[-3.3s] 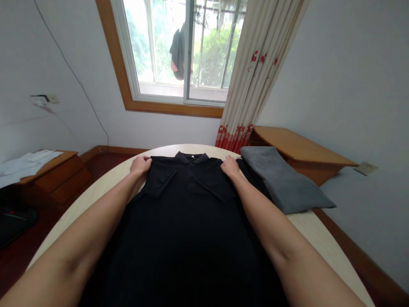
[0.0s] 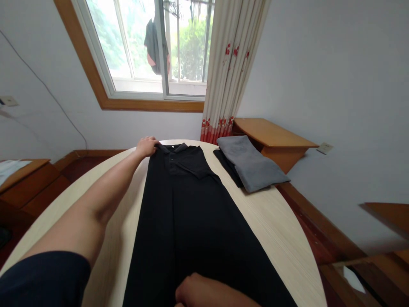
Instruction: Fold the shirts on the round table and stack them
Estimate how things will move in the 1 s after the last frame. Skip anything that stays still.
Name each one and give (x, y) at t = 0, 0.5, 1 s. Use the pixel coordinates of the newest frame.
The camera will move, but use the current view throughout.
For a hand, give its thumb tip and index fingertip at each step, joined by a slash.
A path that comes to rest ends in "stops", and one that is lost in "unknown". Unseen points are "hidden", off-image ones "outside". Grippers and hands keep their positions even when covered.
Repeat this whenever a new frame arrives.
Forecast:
left hand: (156, 147)/(159, 143) (165, 158)/(161, 153) (192, 194)/(194, 180)
right hand: outside (207, 230)/(211, 243) (229, 230)/(228, 219)

